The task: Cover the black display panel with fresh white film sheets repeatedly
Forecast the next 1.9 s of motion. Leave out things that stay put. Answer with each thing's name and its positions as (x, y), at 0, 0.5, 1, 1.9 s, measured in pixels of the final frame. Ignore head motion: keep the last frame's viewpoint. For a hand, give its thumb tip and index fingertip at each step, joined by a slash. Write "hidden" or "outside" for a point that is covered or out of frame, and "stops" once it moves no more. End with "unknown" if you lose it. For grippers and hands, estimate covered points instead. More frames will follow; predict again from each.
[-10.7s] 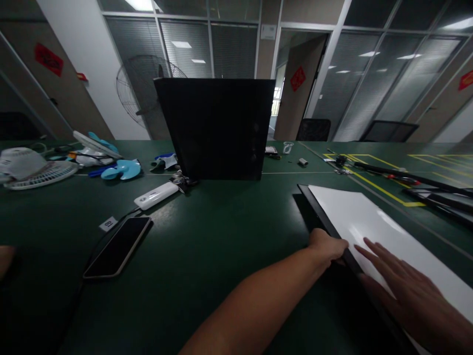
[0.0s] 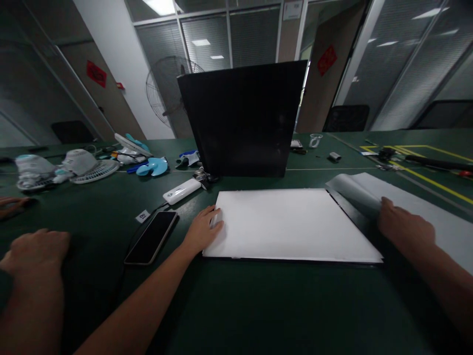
translucent white film sheet: (406, 209) (300, 206) (295, 217) (283, 218)
right hand: (385, 211)/(385, 203) (326, 234)/(312, 215) (297, 259)/(281, 239) (338, 211)/(338, 202)

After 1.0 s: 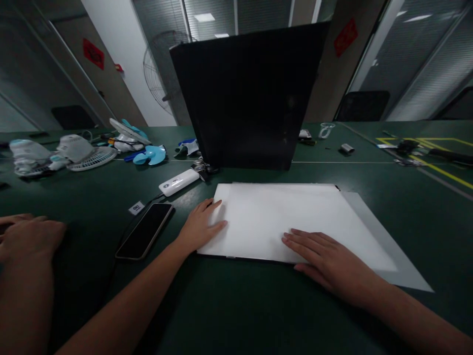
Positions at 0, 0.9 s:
translucent white film sheet: (307, 227) (284, 222)
right hand: (300, 263)/(283, 239) (350, 210)/(349, 198)

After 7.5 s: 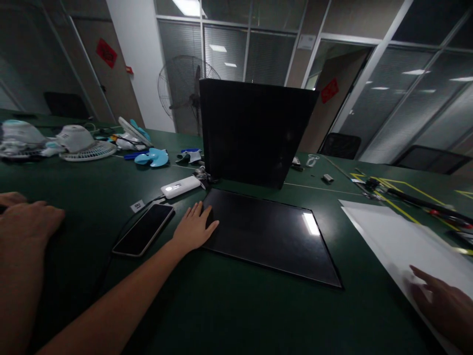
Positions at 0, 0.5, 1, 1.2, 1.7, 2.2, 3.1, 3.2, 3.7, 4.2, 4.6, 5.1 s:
translucent white film sheet: hidden hidden hidden hidden hidden (400, 239) (352, 208) (338, 231) (288, 236) (269, 230) stops
translucent white film sheet: (410, 251) (380, 242) (358, 234) (320, 242) (267, 231) (270, 232) (270, 232) (270, 232) (270, 232) hidden hidden hidden
left hand: (216, 220)/(211, 206) (221, 226)/(212, 210) (222, 222)/(214, 212) (215, 211)/(215, 210) (210, 205)/(213, 206) (218, 221)/(218, 211) (218, 224)/(223, 212) (218, 224)/(223, 212) (216, 214)/(216, 204) (218, 222)/(219, 209) stops

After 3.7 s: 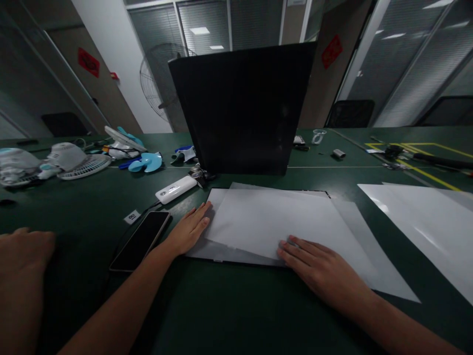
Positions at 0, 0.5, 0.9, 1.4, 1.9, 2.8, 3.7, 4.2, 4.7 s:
glossy white film sheet: (425, 225) (425, 225) (425, 225) (425, 225) (425, 225) (425, 225) (402, 219) (306, 231) (303, 230)
translucent white film sheet: hidden hidden hidden (443, 224) (358, 219) (275, 227) stops
translucent white film sheet: (296, 231) (272, 227) (272, 227) (272, 227) (272, 227) hidden hidden hidden hidden
left hand: (209, 217)/(211, 204) (214, 224)/(215, 208) (212, 219)/(214, 210) (213, 221)/(213, 208) (212, 221)/(209, 205) (220, 232)/(214, 208) (218, 232)/(213, 210) (218, 229)/(214, 210) (218, 228)/(214, 210)
right hand: (301, 265)/(278, 253) (317, 236)/(304, 217) (394, 215)/(419, 223) (399, 224)/(395, 224) (333, 235)/(314, 219) (339, 220)/(333, 200) (377, 213)/(378, 202) (298, 258)/(282, 234) (364, 218)/(374, 218)

